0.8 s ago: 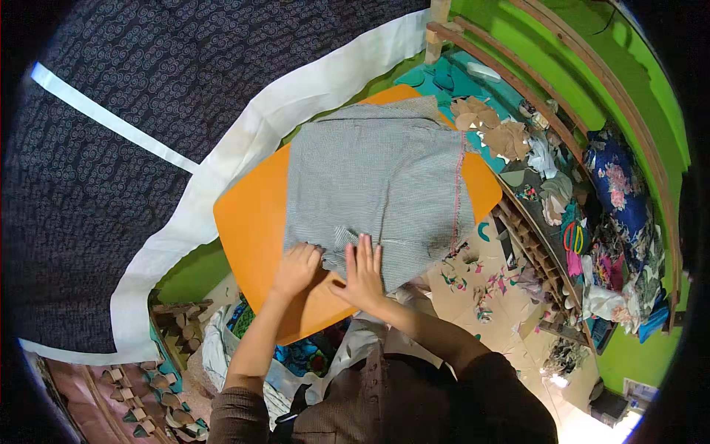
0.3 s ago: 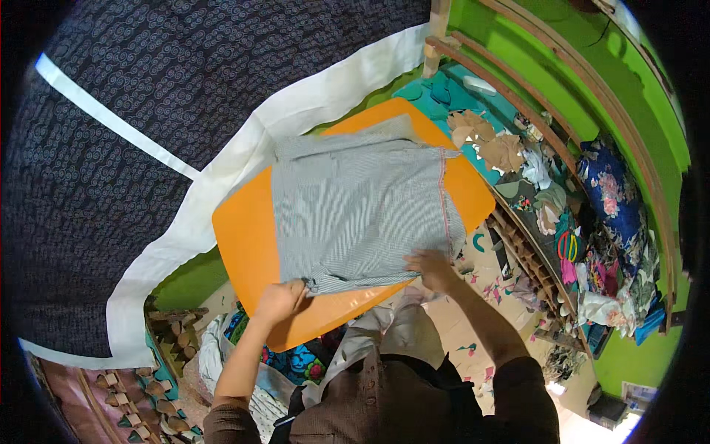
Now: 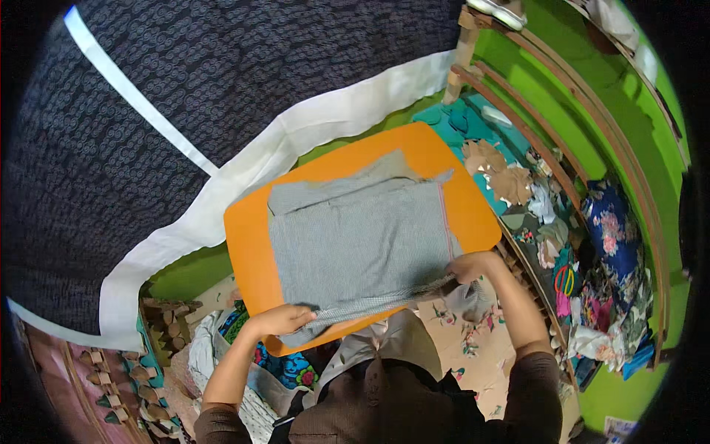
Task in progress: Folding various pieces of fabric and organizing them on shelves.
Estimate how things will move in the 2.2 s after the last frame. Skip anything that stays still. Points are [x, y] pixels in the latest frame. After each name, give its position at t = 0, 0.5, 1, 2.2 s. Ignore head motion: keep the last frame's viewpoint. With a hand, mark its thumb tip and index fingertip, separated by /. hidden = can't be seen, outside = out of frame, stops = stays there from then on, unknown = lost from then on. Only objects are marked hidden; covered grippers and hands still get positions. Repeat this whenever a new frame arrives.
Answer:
left hand: [315, 316]/[307, 322] [294, 253]/[287, 256] [324, 237]/[310, 227] [324, 326]/[321, 312]
right hand: [460, 281]/[446, 278] [432, 178]/[421, 175] [389, 185]/[387, 173] [412, 298]/[404, 281]

